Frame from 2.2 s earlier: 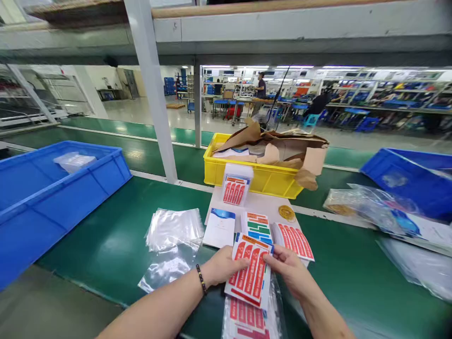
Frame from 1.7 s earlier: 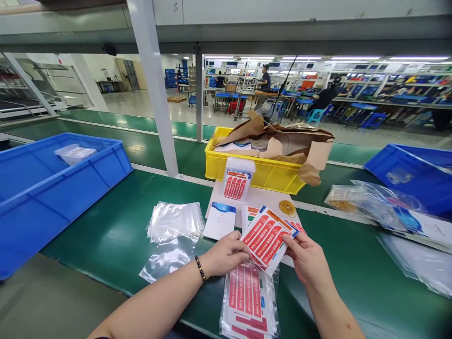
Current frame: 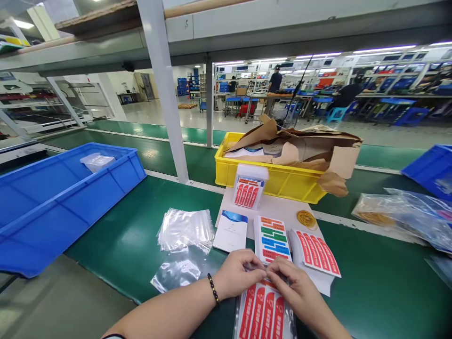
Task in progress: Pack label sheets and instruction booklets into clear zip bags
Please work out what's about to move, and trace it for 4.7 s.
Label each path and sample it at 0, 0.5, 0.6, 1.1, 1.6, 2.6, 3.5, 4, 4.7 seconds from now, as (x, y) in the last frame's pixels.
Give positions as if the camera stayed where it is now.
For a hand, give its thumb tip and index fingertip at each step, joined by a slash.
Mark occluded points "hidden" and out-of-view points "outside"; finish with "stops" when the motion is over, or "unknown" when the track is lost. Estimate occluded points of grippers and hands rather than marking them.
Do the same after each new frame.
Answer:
set of label sheets and booklet: (263, 312) (261, 327) stops
clear zip bag: (263, 309) (261, 326) stops
clear zip bag: (179, 271) (179, 271) (179, 292) (210, 269) (248, 277) (241, 276) (263, 305) (241, 325) (275, 324)
white and blue booklet: (231, 232) (231, 232) (231, 232) (231, 232) (231, 232) (231, 232) (231, 232) (229, 230) (267, 292)
left hand: (266, 273)/(265, 268) (224, 262)/(228, 258) (203, 260)/(202, 268) (197, 284)/(195, 286) (257, 247)/(256, 256) (260, 265)/(251, 277) (258, 280)/(257, 286) (269, 323)/(274, 329) (262, 274)/(270, 280)
right hand: (269, 269)/(267, 274) (239, 318)/(238, 276) (239, 318)/(238, 276) (229, 266)/(222, 275) (266, 269)/(253, 246) (267, 259)/(268, 271) (275, 258)/(271, 268) (239, 238)/(234, 238) (282, 225)/(278, 218)

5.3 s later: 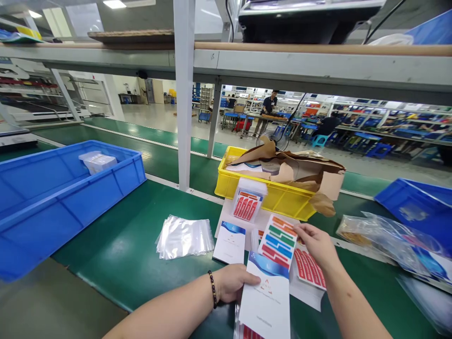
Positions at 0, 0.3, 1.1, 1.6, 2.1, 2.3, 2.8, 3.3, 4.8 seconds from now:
clear zip bag: (296, 324) (296, 324) (296, 324) (296, 324) (296, 324) (296, 324) (296, 324) (296, 324) (270, 301)
white and blue booklet: (266, 296) (260, 295) (259, 298) (258, 296) (257, 295) (256, 296) (253, 286) (260, 289) hidden
multicoloured label sheet: (278, 242) (285, 270) (259, 295) (258, 294) (257, 294) (257, 294) (254, 284) (260, 277) hidden
red label sheet: (309, 268) (309, 268) (306, 267) (305, 264) (308, 270) (307, 269) (271, 268) (258, 281) (263, 300)
left hand: (262, 283)/(269, 283) (252, 255)/(267, 268) (263, 283)/(267, 280) (262, 282)/(267, 277) (262, 283)/(267, 278) (263, 282)/(268, 278) (251, 252)/(265, 265) (262, 272)/(265, 268) (266, 285)/(266, 288)
right hand: (294, 226)/(292, 230) (288, 241)/(287, 248) (307, 281)/(305, 275) (311, 276)/(306, 277) (304, 283)/(304, 281) (307, 282)/(302, 281) (284, 291)/(273, 276) (284, 274)/(287, 257) (281, 278)/(274, 267)

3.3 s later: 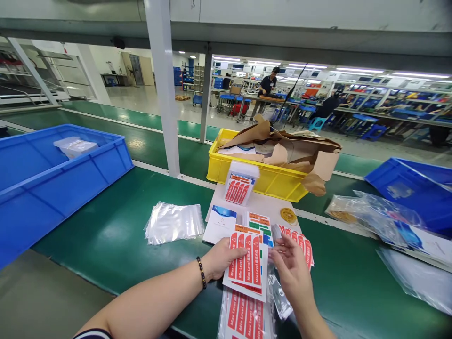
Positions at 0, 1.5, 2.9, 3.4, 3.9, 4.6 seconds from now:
clear zip bag: (277, 294) (254, 279) (248, 298) (246, 305) outside (264, 325)
red label sheet: (246, 260) (251, 276) (247, 302) (245, 310) outside hidden
stack of filled zip bags: (246, 316) (246, 316) (246, 316) (246, 316) outside outside
left hand: (249, 252)/(253, 247) (253, 264)/(253, 266) (250, 254)/(250, 247) (228, 232)/(232, 231) outside outside/(248, 310)
right hand: (272, 253)/(275, 236) (269, 257)/(262, 246) (262, 261)/(258, 254) (243, 287)/(241, 265) (238, 317)/(238, 281) outside/(279, 312)

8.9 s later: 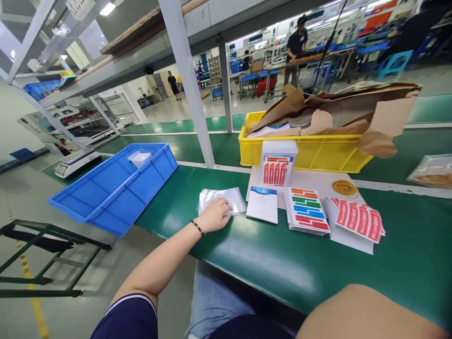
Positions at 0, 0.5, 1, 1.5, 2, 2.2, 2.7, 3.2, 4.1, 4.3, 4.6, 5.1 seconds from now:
clear zip bag: (222, 201) (222, 201) (222, 199) (223, 199) (255, 247) (258, 263) (260, 259) (279, 270) (289, 261) (309, 268) (350, 282) (350, 282)
white and blue booklet: (263, 204) (263, 204) (263, 204) (263, 204) (263, 204) (263, 204) (263, 204) (263, 204) (266, 202) (268, 249) (292, 268) (306, 277)
left hand: (230, 216)/(236, 211) (230, 215)/(230, 208) (229, 206)/(230, 208) (230, 205)/(230, 208) (286, 269)/(282, 269) (270, 245)/(274, 262) (279, 266)/(277, 279) (275, 253)/(277, 262) (261, 236)/(277, 249) (259, 233)/(281, 245) (287, 270)/(297, 260) (299, 266)/(313, 266)

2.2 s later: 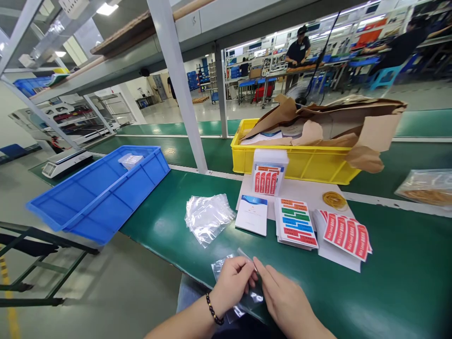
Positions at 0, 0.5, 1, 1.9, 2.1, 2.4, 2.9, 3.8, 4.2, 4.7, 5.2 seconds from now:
clear zip bag: (238, 282) (239, 279) (256, 296) (265, 287) (283, 297) (322, 319) (322, 319) (322, 319) (322, 319) (322, 319) (288, 295)
white and blue booklet: (252, 215) (252, 215) (252, 215) (253, 213) (252, 264) (274, 286) (288, 296) (287, 299) (285, 296) (289, 302) (295, 238)
multicoloured label sheet: (297, 222) (297, 222) (297, 222) (297, 222) (297, 222) (297, 222) (299, 223) (289, 284) (286, 281) (290, 279) (305, 227)
red label sheet: (346, 235) (346, 235) (346, 235) (346, 235) (346, 235) (346, 235) (346, 235) (344, 232) (317, 251) (290, 289) (296, 231)
left hand: (253, 261)/(257, 279) (262, 284)/(259, 298) (257, 270)/(259, 280) (245, 251)/(261, 264) (243, 247)/(266, 260) (268, 290)/(280, 279) (282, 285)/(296, 285) (280, 269)/(290, 273) (274, 259)/(290, 269) (285, 282)/(295, 280) (280, 271)/(288, 276)
right hand: (265, 282)/(252, 262) (265, 284)/(266, 298) (275, 290)/(265, 285) (260, 233)/(259, 237) (271, 279)/(266, 283) (305, 245)/(296, 221) (304, 239)/(300, 235) (347, 248)/(349, 250) (341, 279)/(323, 260) (316, 276)/(306, 258) (322, 230)/(318, 226)

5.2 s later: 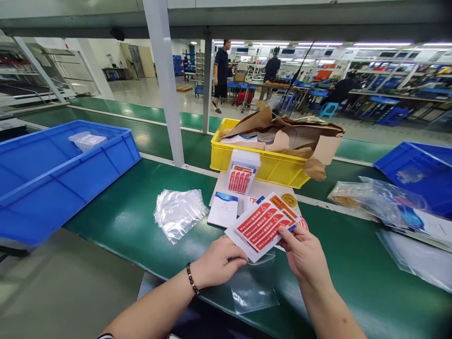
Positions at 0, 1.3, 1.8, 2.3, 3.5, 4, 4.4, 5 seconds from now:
clear zip bag: (254, 284) (235, 276) (238, 276) (239, 281) (243, 284) stops
red label sheet: (261, 225) (235, 285) (238, 283) (240, 287) (244, 287) stops
clear zip bag: hidden (182, 212) (182, 212) (182, 212) (233, 240) (227, 253) (225, 245) (226, 236)
left hand: (245, 260)/(251, 265) (238, 240)/(240, 243) (239, 239)/(236, 241) (241, 244)/(241, 248) (221, 248)/(219, 256) (239, 237)/(238, 252) (244, 246)/(239, 258) (234, 236)/(230, 248)
right hand: (282, 225)/(279, 221) (253, 254)/(246, 255) (250, 248)/(245, 240) (244, 244)/(246, 251) (243, 252)/(233, 254) (246, 255)/(238, 234) (248, 248)/(246, 258) (246, 250)/(239, 242)

